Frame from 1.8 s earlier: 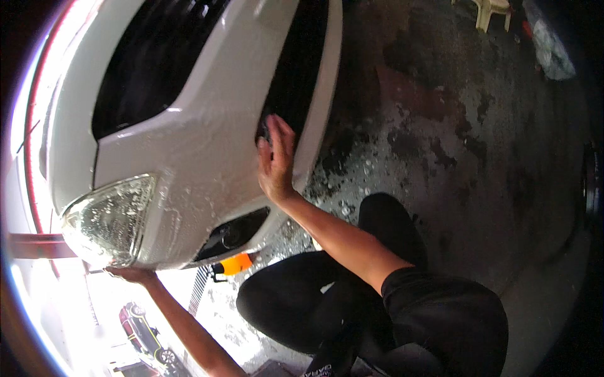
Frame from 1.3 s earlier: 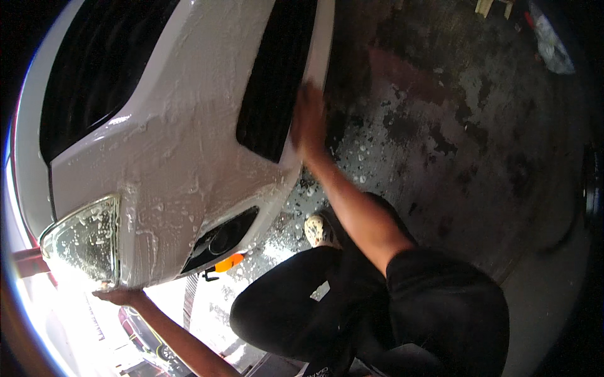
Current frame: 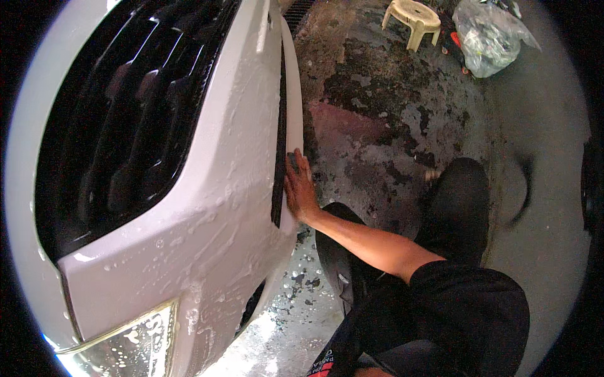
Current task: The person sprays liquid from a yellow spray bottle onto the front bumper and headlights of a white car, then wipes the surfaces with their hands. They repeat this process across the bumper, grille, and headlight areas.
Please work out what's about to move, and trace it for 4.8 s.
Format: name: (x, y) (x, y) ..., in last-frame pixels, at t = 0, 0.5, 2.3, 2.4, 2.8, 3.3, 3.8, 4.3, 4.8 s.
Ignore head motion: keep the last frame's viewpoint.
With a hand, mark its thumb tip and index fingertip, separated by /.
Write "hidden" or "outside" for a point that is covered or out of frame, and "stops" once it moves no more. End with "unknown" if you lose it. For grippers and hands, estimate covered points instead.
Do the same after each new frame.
blue clay bar: (292, 160) (287, 48) hidden hidden hidden outside outside hidden hidden
left hand: (145, 368)/outside outside (210, 183)/(151, 201) (211, 180)/(152, 199) (210, 169)/(153, 180) (220, 152)/(165, 170) (196, 126)/(159, 152) (213, 48)/(178, 60) (202, 80)/(168, 93)
right hand: (289, 177)/(288, 156) (282, 59)/(283, 45) outside outside outside outside outside outside outside

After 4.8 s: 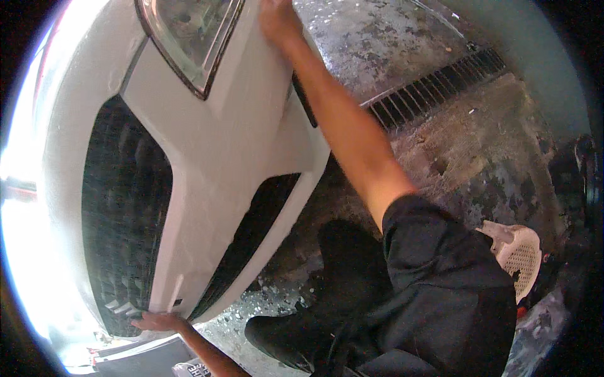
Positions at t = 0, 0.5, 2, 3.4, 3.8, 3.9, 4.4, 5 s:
blue clay bar: hidden hidden hidden (242, 131) (261, 257) (231, 304) outside (91, 299)
left hand: (146, 314)/(134, 319) (148, 315)/(133, 315) (150, 313)/(135, 317) (196, 341)/(182, 343) outside outside outside (92, 298)/(91, 298)
right hand: (252, 18)/(258, 3) (284, 13)/(284, 5) (326, 75)/(329, 68) (243, 142)/(261, 119) (234, 237)/(248, 247) (202, 284)/(217, 292) (135, 375)/(139, 374) (96, 312)/(89, 302)

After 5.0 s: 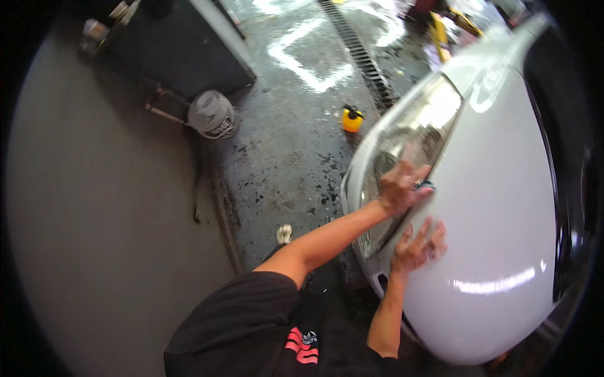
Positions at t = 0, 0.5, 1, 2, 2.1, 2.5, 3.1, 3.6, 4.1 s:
blue clay bar: (426, 186) (332, 138) (306, 147) (397, 244) (408, 232) (432, 139) (421, 153) (410, 166) (434, 127)
left hand: (426, 184)/(423, 165) (283, 105)/(280, 92) (162, 111)/(163, 110) (414, 176)/(440, 176) (436, 129)/(457, 124) (411, 104)/(430, 91) (385, 160)/(396, 147) (403, 155)/(412, 154) (420, 123)/(436, 119)
right hand: (412, 224)/(431, 215) (341, 124)/(338, 124) (309, 136)/(313, 140) (388, 230)/(404, 248) (396, 215)/(412, 235) (410, 148)/(428, 149) (378, 223)/(382, 245) (379, 208)/(395, 231) (388, 225)/(413, 267)

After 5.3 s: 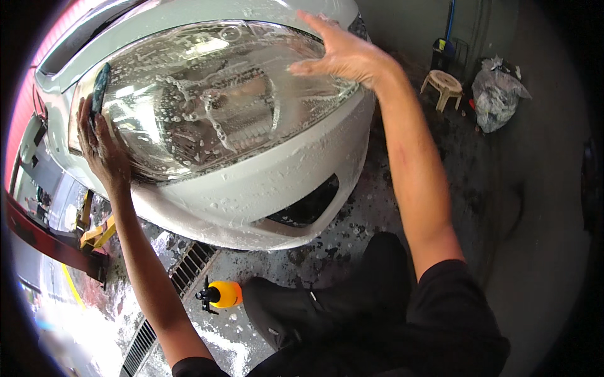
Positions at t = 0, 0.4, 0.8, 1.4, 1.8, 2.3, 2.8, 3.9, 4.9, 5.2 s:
right hand: (295, 75)/(311, 14) (300, 70)/(315, 14) (294, 68)/(308, 8) (293, 68)/(288, 2) (306, 65)/(304, 7) (294, 69)/(297, 9) (274, 74)/(280, 8) (293, 71)/(289, 12) (279, 69)/(266, 6) (263, 77)/(271, 7)

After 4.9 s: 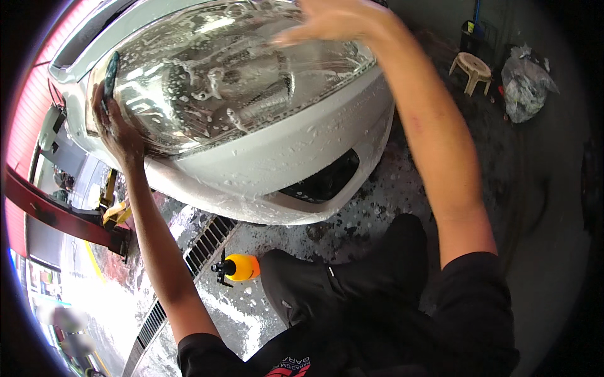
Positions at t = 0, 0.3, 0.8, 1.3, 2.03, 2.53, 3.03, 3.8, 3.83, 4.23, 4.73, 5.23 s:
blue clay bar: (110, 75) (113, 73) (116, 68) (115, 71) (116, 68) (119, 66) (114, 69) (119, 67) (120, 66) (116, 67) (117, 67) (114, 72)
right hand: (287, 41)/outside (272, 50)/outside (297, 44)/outside (254, 59)/outside (260, 53)/outside (277, 46)/outside (274, 51)/outside (276, 49)/outside (275, 49)/outside (251, 52)/outside (279, 48)/outside (233, 62)/outside

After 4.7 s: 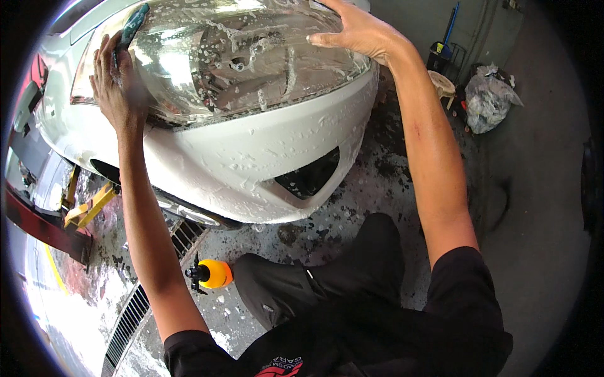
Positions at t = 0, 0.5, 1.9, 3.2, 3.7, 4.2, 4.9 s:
blue clay bar: (132, 26) (127, 31) hidden (133, 32) (130, 30) (146, 31) (175, 35)
right hand: (306, 42)/outside (255, 47)/outside (280, 43)/outside (276, 42)/outside (273, 27)/outside (357, 74)/(359, 65) (355, 52)/(351, 47)

